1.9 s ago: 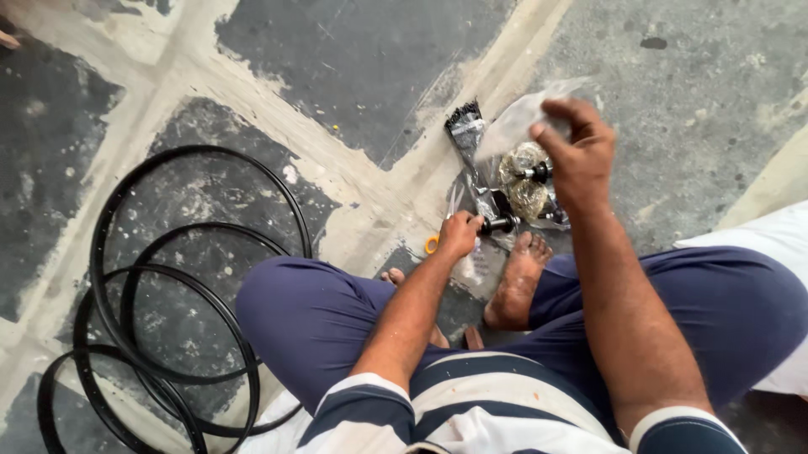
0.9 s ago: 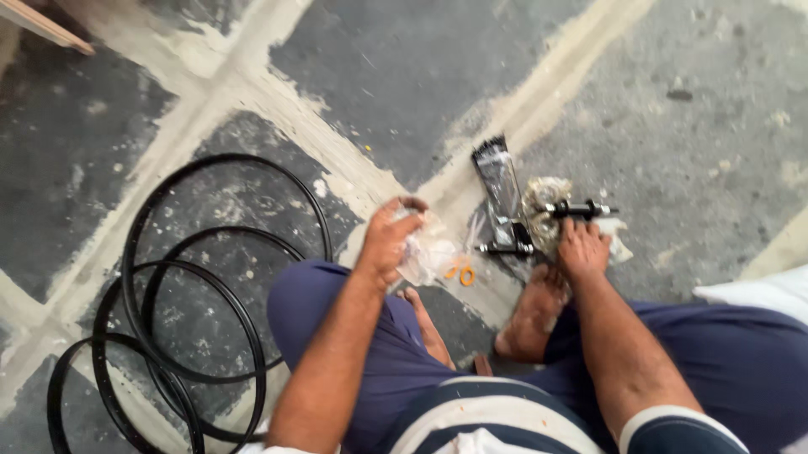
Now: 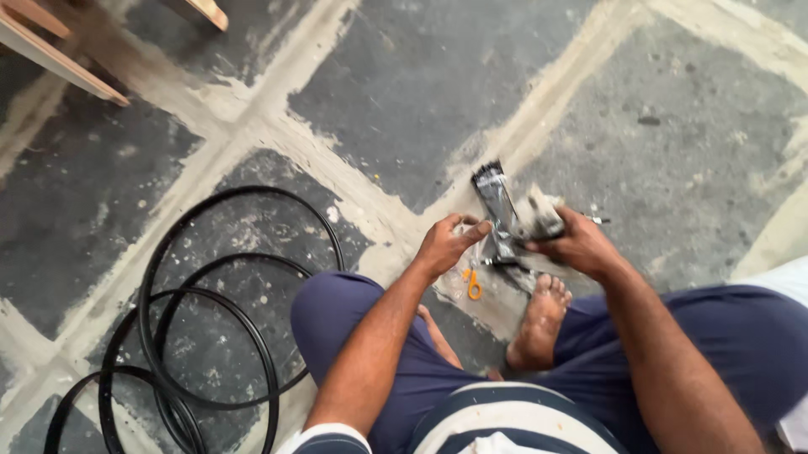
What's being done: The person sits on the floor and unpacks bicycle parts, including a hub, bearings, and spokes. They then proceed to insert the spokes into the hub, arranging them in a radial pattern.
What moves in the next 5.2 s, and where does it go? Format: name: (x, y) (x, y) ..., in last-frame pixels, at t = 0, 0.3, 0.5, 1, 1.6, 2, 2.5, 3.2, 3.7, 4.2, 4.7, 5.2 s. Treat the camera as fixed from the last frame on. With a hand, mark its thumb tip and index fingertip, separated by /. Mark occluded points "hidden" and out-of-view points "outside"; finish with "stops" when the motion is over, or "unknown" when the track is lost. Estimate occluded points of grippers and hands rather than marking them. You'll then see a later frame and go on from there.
black bicycle hub: (590, 221) (590, 221) (590, 221) (590, 221) (590, 221) (590, 221) (590, 221) (590, 221) (560, 237) (570, 228) stops
black bicycle hub: (545, 222) (508, 229) (504, 223) (476, 240) (472, 262) (499, 228) (505, 235) (568, 251) (579, 264) stops
black bicycle hub: (537, 227) (480, 243) (471, 243) (445, 224) (446, 222) (484, 253) hidden hidden hidden (494, 254) (500, 241) (483, 240)
clear printed plastic bag: (473, 246) (475, 278) (472, 283) (455, 283) (457, 269) (473, 294) (479, 291) (475, 275) (464, 281) (482, 286) (486, 275) (463, 279)
crumpled plastic hub wrapper: (540, 212) (504, 221) (499, 218) (466, 225) (459, 251) (504, 225) (492, 249) (490, 230) (484, 234) (481, 242) (485, 230) (462, 220)
left hand: (485, 229)/(478, 227) (494, 264)/(473, 236) (492, 254)/(480, 258) (463, 218)/(456, 239) (449, 209)/(461, 229) (488, 240)/(497, 250) (502, 277)/(484, 239) (483, 246)/(478, 241) (483, 237)/(488, 249) (472, 256)/(476, 235) (492, 234)/(486, 230) (466, 224)/(457, 219)
right hand: (532, 249)/(541, 224) (491, 253)/(494, 229) (490, 247)/(491, 227) (468, 259)/(482, 239) (474, 287)/(481, 274) (507, 245)/(512, 213) (507, 234)/(498, 226) (590, 247)/(588, 245) (573, 233)/(586, 229) (509, 229)/(508, 229) (498, 229)/(495, 224) (476, 256)/(484, 229)

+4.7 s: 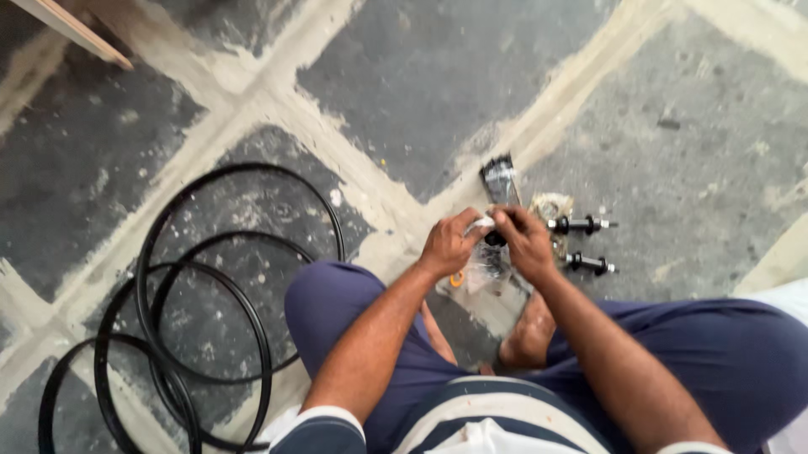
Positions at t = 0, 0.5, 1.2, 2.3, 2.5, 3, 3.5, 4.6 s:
black bicycle hub: (496, 235) (478, 233) (441, 255) (566, 194) (542, 201) (521, 199) (502, 205) (592, 271)
clear printed plastic bag: (480, 267) (456, 270) (419, 244) (458, 270) (479, 272) (486, 248) (477, 258) (457, 239)
crumpled plastic hub wrapper: (482, 224) (459, 214) (417, 202) (454, 232) (467, 228) (469, 222) (453, 220) (421, 209)
left hand: (488, 226)/(482, 220) (462, 213)/(453, 208) (406, 186)/(408, 196) (468, 231)/(448, 197) (490, 235)/(486, 212) (484, 216)/(476, 200) (471, 219)/(464, 219) (434, 207)/(423, 207)
right hand: (495, 219)/(492, 214) (470, 247)/(480, 219) (452, 276)/(445, 244) (633, 181)/(596, 181) (601, 187)/(569, 187) (564, 197)/(545, 189) (533, 211)/(523, 197) (574, 260)/(577, 263)

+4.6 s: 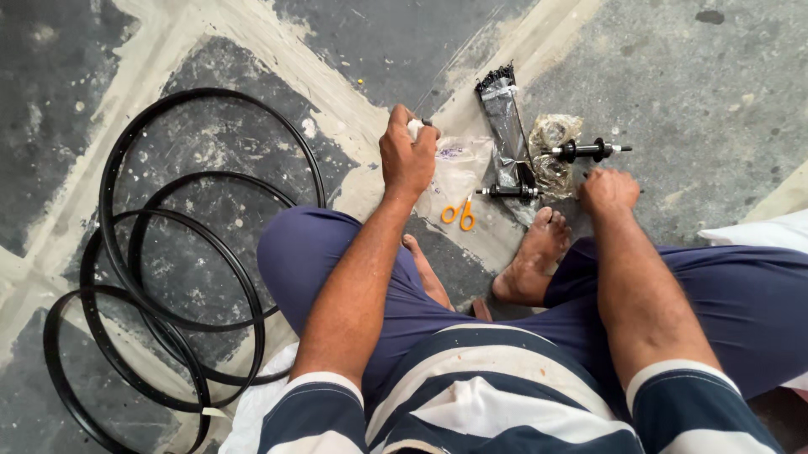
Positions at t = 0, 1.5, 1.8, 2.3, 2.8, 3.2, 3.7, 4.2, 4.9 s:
black bicycle hub: (611, 192) (633, 184) stops
clear printed plastic bag: (457, 164) (471, 155) (503, 138) (533, 206) (467, 194) (430, 180) (413, 202) (406, 211) (465, 185)
crumpled plastic hub wrapper: (415, 130) (433, 144) (491, 141) (501, 168) (432, 165) (385, 157) (365, 181) (363, 185) (461, 180)
white carry bag: (764, 231) (764, 231) (764, 231) (764, 231) outside outside (621, 37) (424, 182) (401, 189)
left hand: (430, 127)/(417, 127) (414, 92)/(437, 118) (463, 107)/(487, 97) (491, 138)/(497, 137) (411, 132)/(420, 139) (355, 121)/(369, 120) (327, 142)/(342, 145) (335, 156)/(343, 155) (464, 190)/(448, 170)
right hand: (592, 179)/(594, 182) (523, 161)/(535, 150) (498, 172)/(510, 141) (535, 229)/(548, 194) outside outside (614, 149)/(593, 144) (455, 218)/(451, 201) (461, 202)/(469, 173)

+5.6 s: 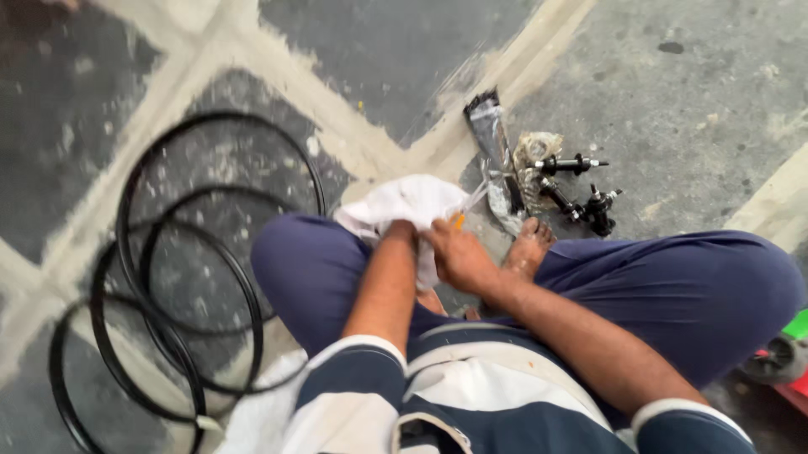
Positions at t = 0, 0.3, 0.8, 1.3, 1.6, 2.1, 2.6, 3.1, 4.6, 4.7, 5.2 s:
black bicycle hub: (564, 165) (564, 165) (564, 165) (564, 165) (564, 165) (564, 165) (564, 165) (564, 156) (550, 74) stops
white carry bag: (407, 208) (410, 220) (397, 206) (402, 201) (398, 210) (393, 207) (414, 214) (415, 214) (421, 267) stops
metal freewheel sprocket: (538, 150) (538, 150) (538, 150) (538, 150) (538, 150) (538, 150) (538, 150) hidden (430, 206) (419, 216) (417, 170)
yellowish plastic sprocket wrapper: (539, 144) (539, 144) (539, 144) (539, 144) (539, 144) (539, 144) (539, 144) hidden (430, 201) (421, 211) (418, 163)
left hand: (429, 210)/(423, 201) (417, 228)/(415, 222) (391, 251)/(393, 249) (426, 192)/(422, 179) (432, 199)/(429, 191) (395, 239)/(395, 233) (402, 223)/(423, 201) (422, 277)/(433, 235) (418, 180)/(428, 186) (421, 184)/(428, 191) (399, 200)/(410, 190)
right hand: (440, 255)/(421, 230) (441, 238)/(428, 223) (426, 226)/(419, 211) (425, 248)/(421, 227) (418, 253)/(419, 235) (420, 230)/(428, 216) (455, 182)/(459, 181) (524, 145)/(518, 129) (439, 223)/(439, 207) (441, 231)/(432, 216) (474, 143)/(481, 99)

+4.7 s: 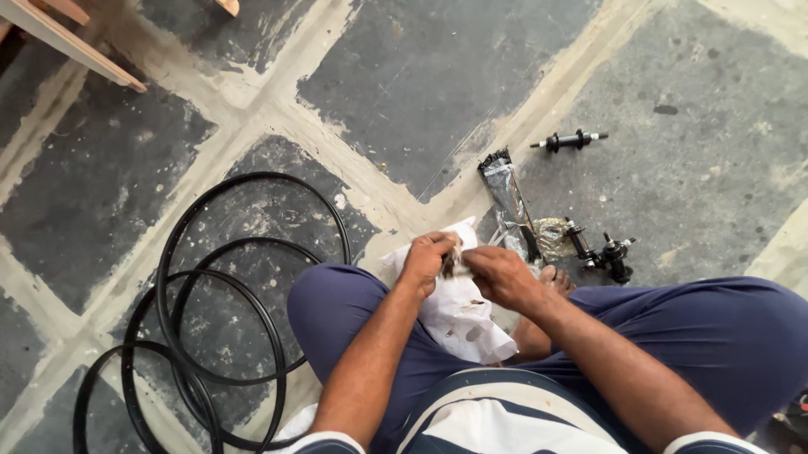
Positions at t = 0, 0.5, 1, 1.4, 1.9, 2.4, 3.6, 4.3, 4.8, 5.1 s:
black bicycle hub: (568, 141) (568, 141) (552, 189) (597, 234) (610, 262) (598, 262) (608, 255) stops
metal freewheel sprocket: (454, 259) (453, 210) (448, 230) (466, 225) (477, 239) (489, 238) (513, 269) (505, 254) (503, 272) (487, 236)
yellowish plastic sprocket wrapper: (456, 255) (453, 214) (458, 244) (469, 233) (477, 246) (483, 248) (498, 265) (488, 252) (456, 259) (448, 250)
left hand: (453, 233)/(459, 240) (433, 246)/(442, 238) (427, 260)/(441, 269) (435, 237)/(448, 238) (441, 240)/(451, 248) (445, 238)/(456, 249) (486, 258)/(484, 254) (472, 243)/(467, 248) (440, 233)/(434, 238) (467, 244)/(450, 262)
right hand: (474, 274)/(466, 259) (499, 199)/(503, 162) (553, 191)/(556, 189) (593, 244)/(606, 235) (605, 271)/(614, 262) (605, 259)/(601, 252) (492, 267)/(495, 230) (497, 257)/(495, 239) (492, 286)/(491, 267) (510, 270)/(507, 259)

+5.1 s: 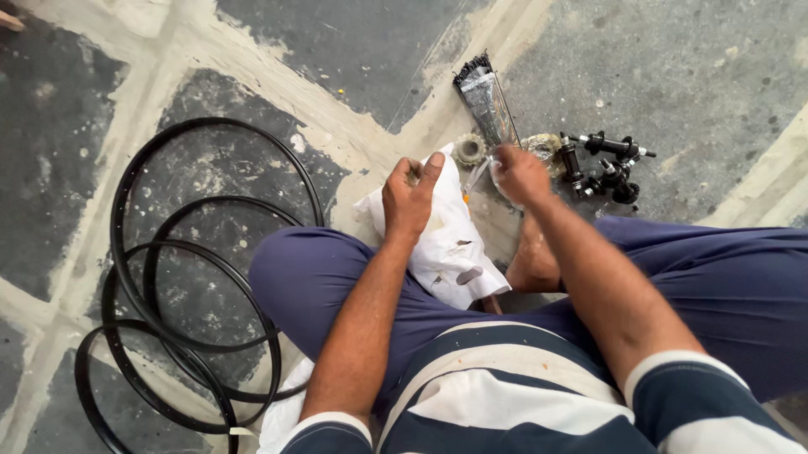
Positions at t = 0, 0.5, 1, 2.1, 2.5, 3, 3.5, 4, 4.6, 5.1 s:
white carry bag: (444, 240) (444, 240) (444, 240) (444, 240) (444, 240) (444, 240) (444, 240) (444, 240) (472, 198) (452, 159)
metal freewheel sprocket: (543, 153) (509, 150) (462, 147) (445, 198) (425, 244) (534, 146) (470, 181) (470, 181) hidden hidden
yellowish plastic sprocket wrapper: (415, 172) (415, 174) (429, 168) (421, 179) (379, 161) (456, 215) (418, 182) (505, 131) (526, 129) (513, 149)
yellowish plastic sprocket wrapper: (544, 149) (499, 147) (449, 145) (442, 178) (407, 217) (493, 216) (487, 193) (508, 141) (514, 132) (500, 155)
left hand: (440, 158)/(425, 180) (441, 164)/(428, 170) (454, 168)/(446, 151) (443, 170)/(443, 174) (392, 154)/(390, 158) (463, 221)/(473, 217) (449, 180)/(430, 195) (453, 155)/(455, 135) (425, 188)/(434, 173) (420, 201)/(459, 168)
right hand: (500, 170)/(497, 156) (529, 148)/(532, 144) (457, 163)/(461, 133) (449, 210)/(447, 186) (436, 248)/(425, 237) (539, 133)/(530, 133) (480, 164)/(489, 152) (499, 140)/(493, 123) (515, 140)/(510, 122) (502, 148)/(521, 135)

